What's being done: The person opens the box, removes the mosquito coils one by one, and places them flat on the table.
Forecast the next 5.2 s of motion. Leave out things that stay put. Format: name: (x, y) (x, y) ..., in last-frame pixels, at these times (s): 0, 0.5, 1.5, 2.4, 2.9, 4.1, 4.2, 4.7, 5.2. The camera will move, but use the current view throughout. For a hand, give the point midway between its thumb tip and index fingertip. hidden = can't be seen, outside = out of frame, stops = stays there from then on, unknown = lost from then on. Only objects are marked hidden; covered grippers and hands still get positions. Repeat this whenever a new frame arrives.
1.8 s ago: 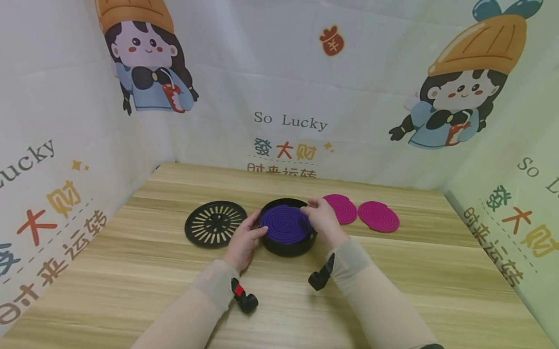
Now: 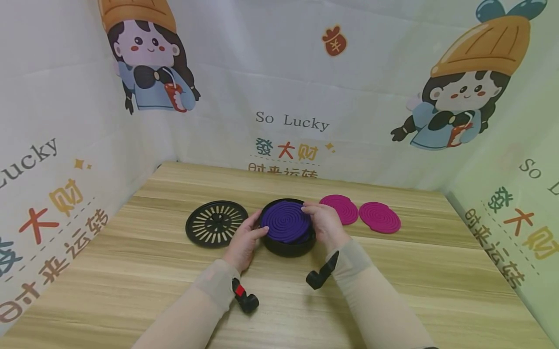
purple mosquito coil: (286, 221) (286, 221) (285, 221) (291, 216) (303, 211) (357, 209) (361, 210) (383, 214) (407, 218)
right hand: (295, 204) (295, 204) (292, 206) (297, 205) (309, 202) (358, 206) (362, 207) (383, 213) (404, 221)

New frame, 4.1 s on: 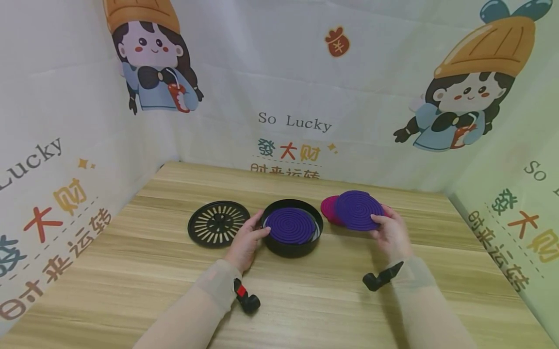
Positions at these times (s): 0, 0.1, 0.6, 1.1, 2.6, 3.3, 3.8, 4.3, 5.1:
purple mosquito coil: (359, 210) (363, 211) (385, 215) (410, 220) (429, 231) (425, 229) stops
right hand: (361, 207) (365, 208) (385, 214) (407, 223) (406, 234) (409, 236) unknown

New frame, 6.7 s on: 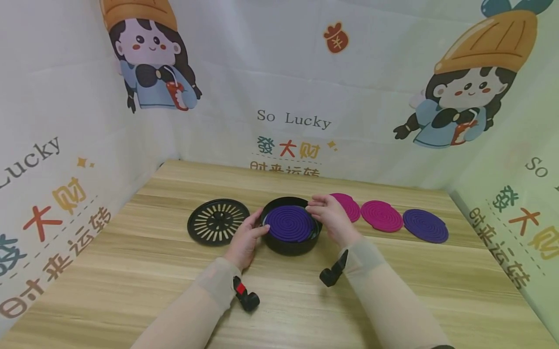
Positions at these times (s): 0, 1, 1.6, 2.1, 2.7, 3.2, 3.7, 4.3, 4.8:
right hand: (302, 201) (296, 204) (293, 205) (295, 202) (296, 202) (295, 204) (294, 204) stops

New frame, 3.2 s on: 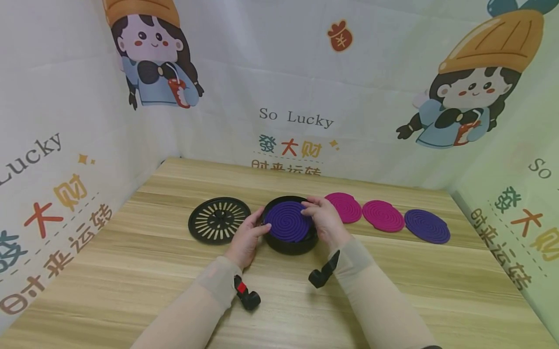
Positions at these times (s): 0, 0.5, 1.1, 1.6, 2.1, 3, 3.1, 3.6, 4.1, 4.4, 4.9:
purple mosquito coil: (288, 221) (288, 221) (288, 221) (288, 221) (288, 220) (305, 210) (309, 209) (336, 210) (354, 222) (353, 232) (348, 240)
right hand: (297, 203) (295, 203) (292, 204) (292, 203) (292, 204) (311, 199) (315, 199) (340, 202) (356, 213) (354, 220) (348, 228)

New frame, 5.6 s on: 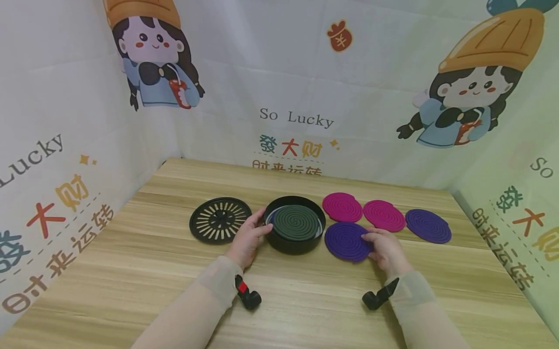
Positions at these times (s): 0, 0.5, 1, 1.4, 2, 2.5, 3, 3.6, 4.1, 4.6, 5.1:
right hand: (350, 229) (354, 227) (355, 227) (358, 225) (335, 203) (308, 195) (296, 195) stops

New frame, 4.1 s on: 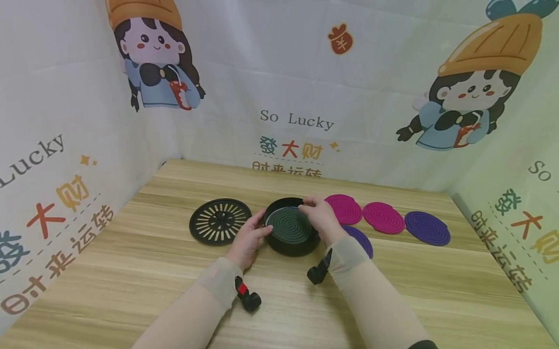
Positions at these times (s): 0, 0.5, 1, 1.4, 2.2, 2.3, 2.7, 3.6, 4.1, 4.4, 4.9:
dark green mosquito coil: (292, 225) (291, 225) (290, 224) (290, 224) (289, 223) (289, 223) (289, 222) (290, 221) (303, 215) (316, 212) (337, 215)
right hand: (293, 200) (292, 201) (294, 200) (295, 200) (291, 203) (291, 203) (290, 204) (292, 204) (307, 199) (319, 198) (339, 203)

